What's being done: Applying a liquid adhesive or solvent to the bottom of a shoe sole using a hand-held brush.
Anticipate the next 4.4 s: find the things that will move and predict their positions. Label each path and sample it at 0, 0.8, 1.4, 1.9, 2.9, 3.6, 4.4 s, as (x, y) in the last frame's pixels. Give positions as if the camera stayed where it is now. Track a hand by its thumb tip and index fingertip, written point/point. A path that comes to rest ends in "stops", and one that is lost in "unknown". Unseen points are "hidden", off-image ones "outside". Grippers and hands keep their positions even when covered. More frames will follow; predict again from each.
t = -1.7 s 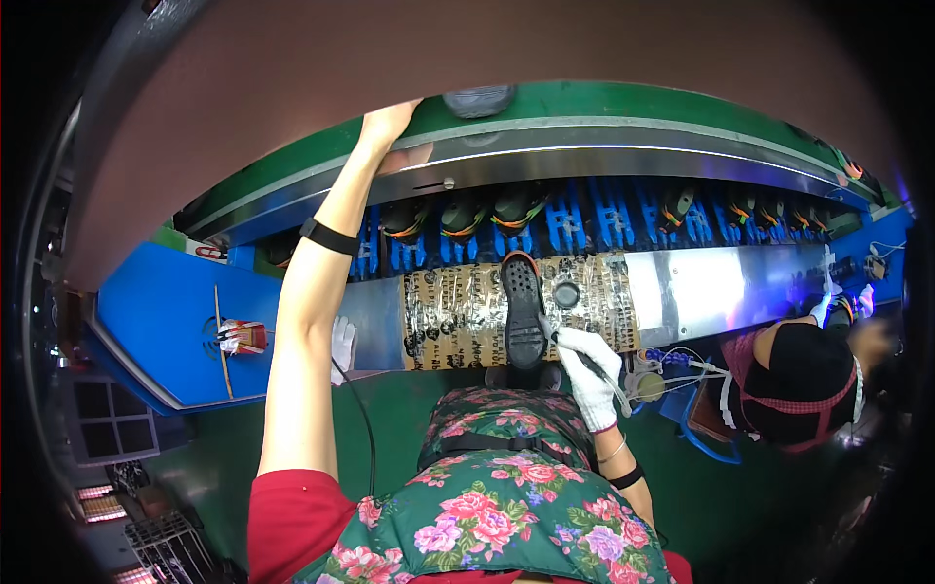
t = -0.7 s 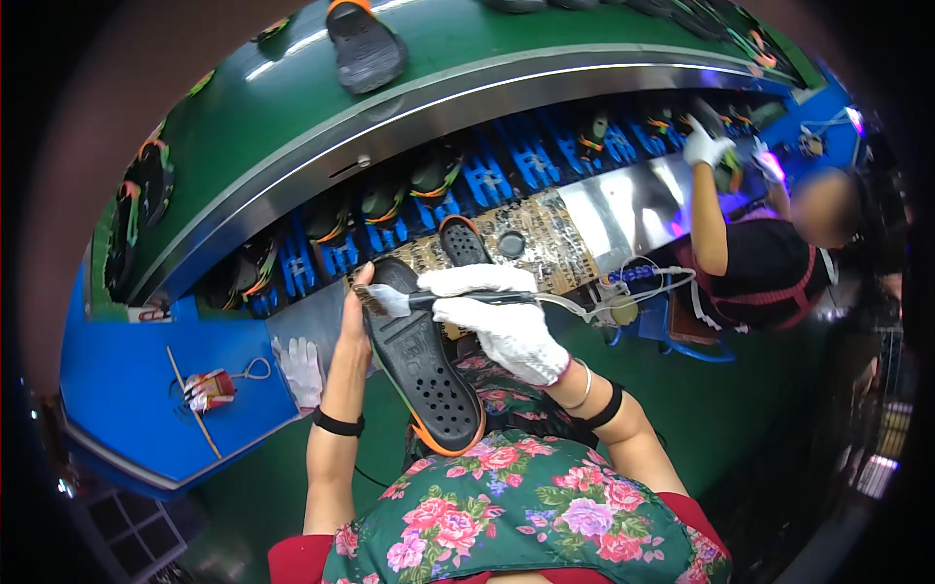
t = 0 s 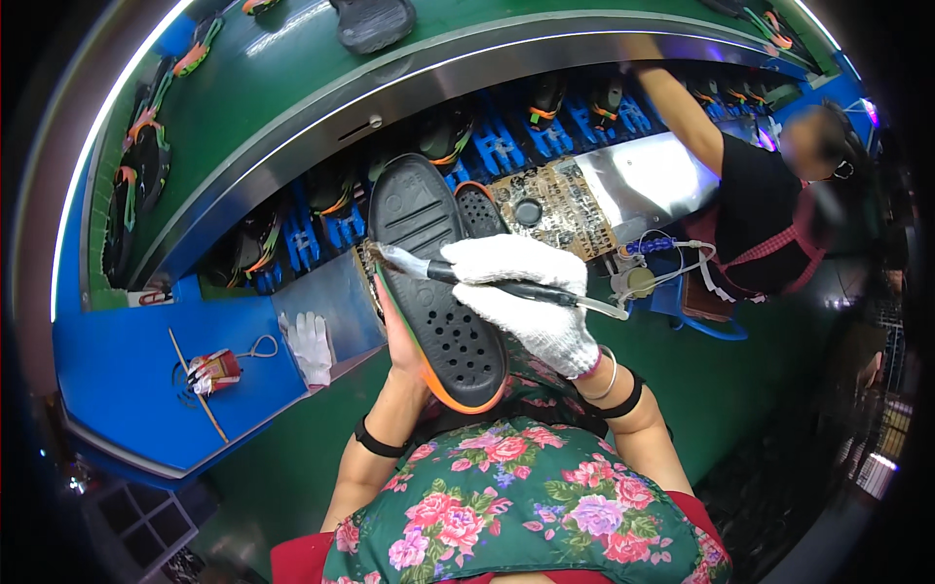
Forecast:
glue brush with feed tube: (450, 273) (440, 205) (389, 281) (405, 254) (409, 291) (420, 322) (443, 316)
black shoe sole with orange heel: (435, 285) (442, 277) (436, 276) (421, 277) (392, 270) (367, 239) (354, 221)
left hand: (372, 279)/(429, 248) (374, 291)/(455, 248) (374, 299)/(436, 263) (368, 292)/(428, 249) (337, 282)/(413, 246) (301, 276)/(415, 235) (341, 262)/(409, 220)
right hand: (463, 297)/(460, 274) (460, 284)/(446, 263) (437, 326)/(409, 312) (442, 318)/(412, 297) (438, 343)/(417, 328) (446, 362)/(427, 357) (471, 342)/(462, 331)

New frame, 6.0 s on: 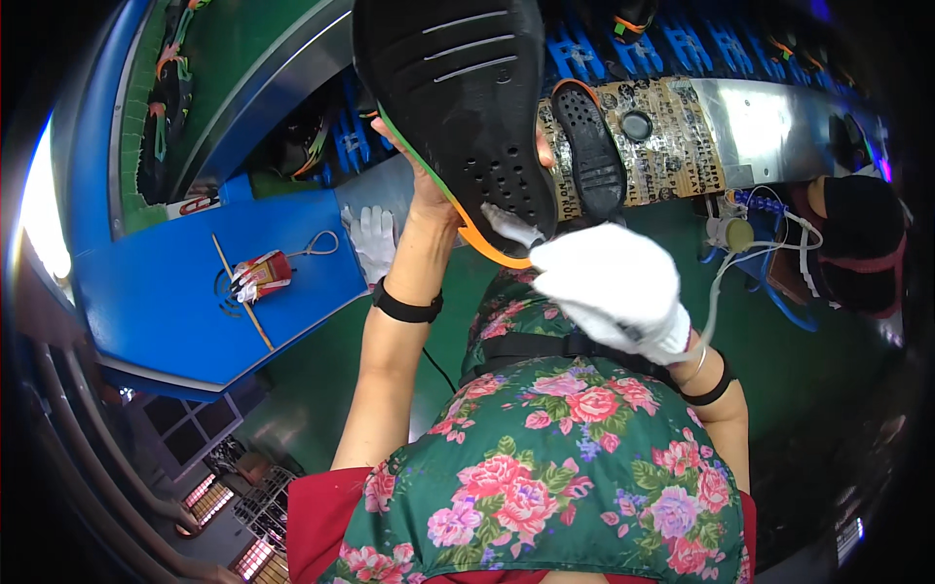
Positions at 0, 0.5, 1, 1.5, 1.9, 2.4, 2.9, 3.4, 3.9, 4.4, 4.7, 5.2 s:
glue brush with feed tube: (538, 242) (519, 297) (587, 190) (576, 206) (575, 132) (567, 133) (536, 167) (556, 165) (519, 227) (545, 220) (550, 238) (535, 285)
black shoe sole with orange heel: (467, 117) (551, 132) (537, 148) (533, 177) (538, 167) (554, 177) (531, 142) (492, 125) (477, 106) (463, 114) (473, 113) (515, 119)
left hand: (388, 132)/(517, 107) (448, 105)/(540, 117) (485, 132)/(547, 129) (458, 175)/(523, 160) (463, 183)/(558, 150) (498, 190)/(573, 176) (471, 160)/(568, 148) (439, 140)/(554, 94) (424, 129)/(558, 88) (417, 123)/(543, 85) (409, 133)/(520, 81) (424, 124)/(570, 93)
right hand: (566, 292)/(547, 280) (556, 317)/(533, 315) (607, 212)/(603, 191) (591, 246)/(583, 236) (600, 206)/(584, 185) (593, 226)/(567, 187) (567, 232)/(552, 211) (576, 223)/(575, 207) (557, 278)/(541, 266) (572, 275)/(564, 265) (569, 295)/(562, 286) (563, 324)/(554, 313)

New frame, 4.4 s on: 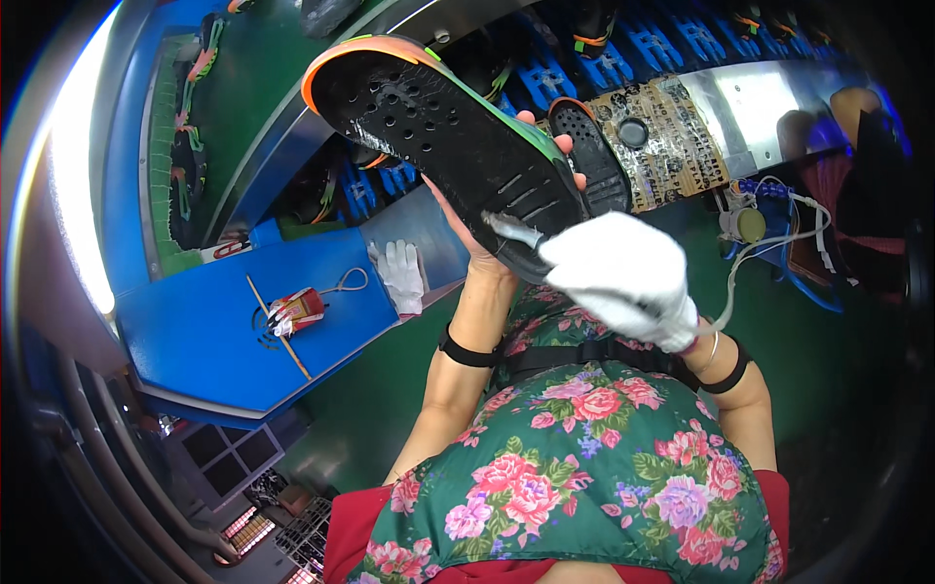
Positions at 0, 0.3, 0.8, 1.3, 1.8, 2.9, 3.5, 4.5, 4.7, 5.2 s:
glue brush with feed tube: (538, 241) (545, 257) (536, 300) (548, 311) (578, 124) (587, 193) (555, 216) (528, 128) (496, 186) (531, 152)
black shoe sole with orange heel: (456, 153) (465, 151) (502, 151) (574, 157) (546, 179) hidden hidden hidden hidden hidden
black shoe sole with orange heel: (329, 15) (329, 15) hidden hidden hidden (266, 27) (438, 279) (544, 219) (541, 216) (538, 201)
left hand: (418, 166)/(523, 115) (412, 177)/(502, 114) (422, 167)/(548, 118) (484, 156)/(551, 149) (483, 177)/(558, 166) (336, 40)/(320, 35) (364, 200)/(378, 191) (467, 223)/(556, 183) (468, 219)/(554, 182) (462, 205)/(548, 168)
right hand: (571, 288)/(558, 279) (570, 307)/(560, 299) (567, 334)/(554, 324) (583, 338)/(568, 330) (598, 171)/(588, 161) (609, 191)/(602, 174) (589, 217)/(576, 187) (556, 199)/(527, 166) (549, 243)/(516, 208) (563, 228)/(538, 193)

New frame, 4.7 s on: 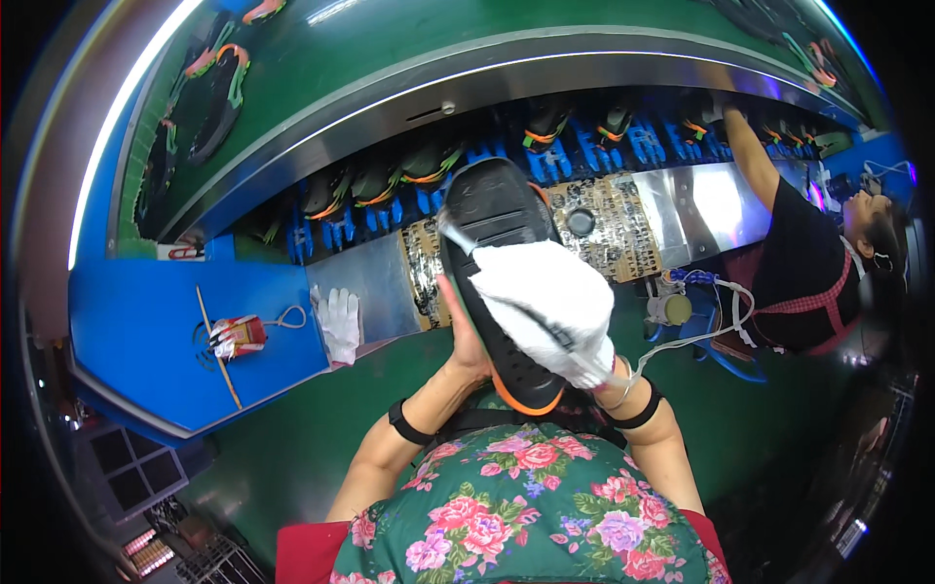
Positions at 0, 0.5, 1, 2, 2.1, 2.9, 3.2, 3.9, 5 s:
glue brush with feed tube: (476, 253) (514, 229) (489, 253) (478, 310) (481, 311) (489, 311) (499, 314) (504, 327) (506, 351)
black shoe sole with orange heel: (504, 285) (502, 273) (498, 262) (455, 233) (452, 234) (429, 218) (426, 212) (434, 202) (492, 219)
left hand: (433, 278)/(512, 257) (430, 264)/(509, 244) (443, 265)/(506, 253) (388, 241)/(501, 241) (386, 242)/(499, 240) (363, 234)/(473, 215) (377, 227)/(468, 205) (354, 233)/(477, 203) (390, 195)/(527, 189)
right hand: (512, 308)/(493, 274) (527, 296)/(515, 265) (520, 317)/(505, 287) (505, 347)/(492, 332) (509, 349)/(498, 333) (511, 345)/(504, 336) (517, 344)/(516, 337) (524, 356)/(522, 346) (533, 369)/(524, 361)

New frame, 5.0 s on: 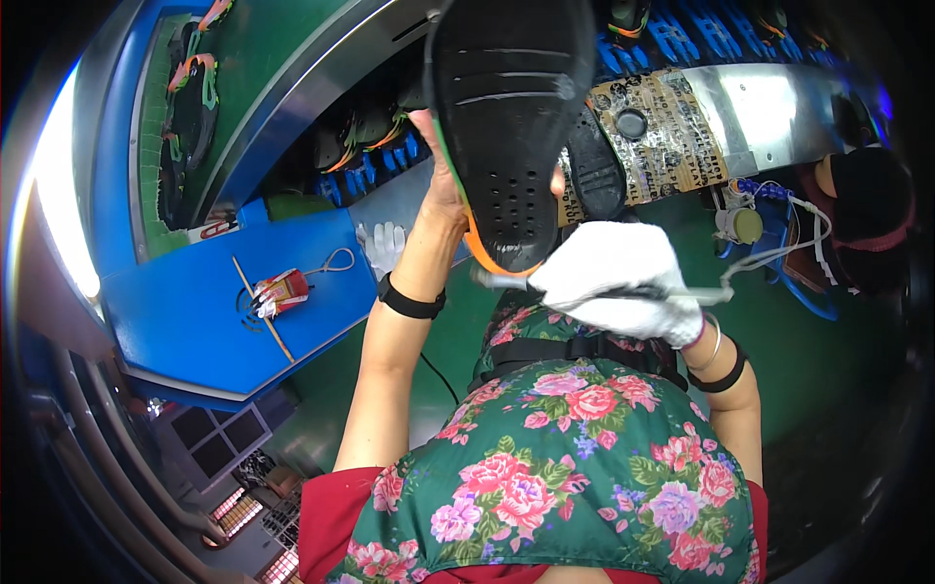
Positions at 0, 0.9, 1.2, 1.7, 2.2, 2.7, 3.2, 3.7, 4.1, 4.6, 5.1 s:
glue brush with feed tube: (535, 285) (551, 279) (593, 194) (592, 192) (591, 108) (548, 158) (556, 151) (522, 210) (533, 244) (531, 249) (531, 283)
black shoe sole with orange heel: (505, 128) (549, 151) (544, 178) (538, 176) (562, 181) (560, 168) (519, 145) (487, 112) (480, 114) (497, 92) (557, 112)
left hand: (381, 124)/(544, 88) (471, 101)/(577, 144) (518, 168)/(566, 166) (460, 174)/(539, 164) (503, 190)/(588, 177) (512, 189)/(587, 180) (459, 152)/(557, 119) (435, 132)/(552, 89) (423, 130)/(534, 86) (415, 120)/(548, 79) (445, 128)/(571, 112)
right hand: (569, 305)/(553, 297) (576, 289)/(567, 279) (612, 232)/(608, 214) (607, 243)/(604, 223) (608, 205)/(586, 170) (592, 228)/(562, 198) (584, 213)/(569, 185) (548, 254)/(534, 239) (566, 288)/(552, 276) (556, 299)/(535, 289) (565, 317)/(553, 309)

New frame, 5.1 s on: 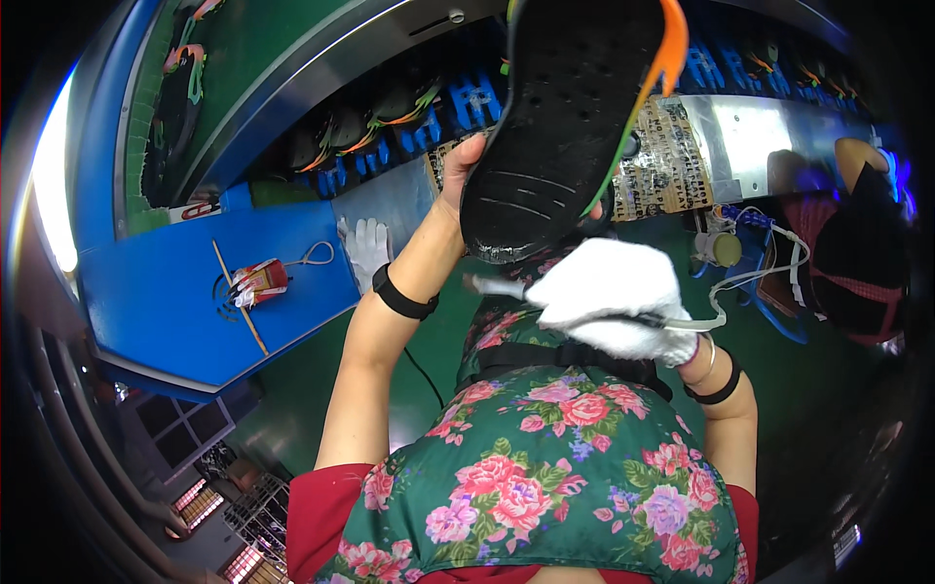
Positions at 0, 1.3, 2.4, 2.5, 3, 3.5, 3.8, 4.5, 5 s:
glue brush with feed tube: (529, 292) (565, 205) (664, 176) (644, 180) (570, 182) (565, 106) (522, 167) (527, 183) (515, 231)
black shoe sole with orange heel: (567, 124) (214, 106) hidden hidden hidden hidden hidden hidden hidden
black shoe sole with orange heel: hidden hidden (384, 165) (440, 233) (527, 259) (544, 204) (533, 207) (524, 194) (513, 173)
left hand: (455, 127)/(577, 125) (178, 145)/(220, 66) (262, 154)/(261, 131) (361, 141)/(377, 126) (471, 200)/(583, 213) (456, 187)/(552, 166) (452, 192)/(560, 170) (439, 186)/(524, 160) (416, 164)/(553, 159)
right hand: (560, 328)/(551, 319) (590, 214)/(585, 191) (690, 190)/(687, 163) (669, 194)/(667, 166) (591, 202)/(590, 169) (575, 189)/(554, 141) (555, 235)/(532, 199) (552, 254)/(528, 224) (532, 289)/(512, 270)

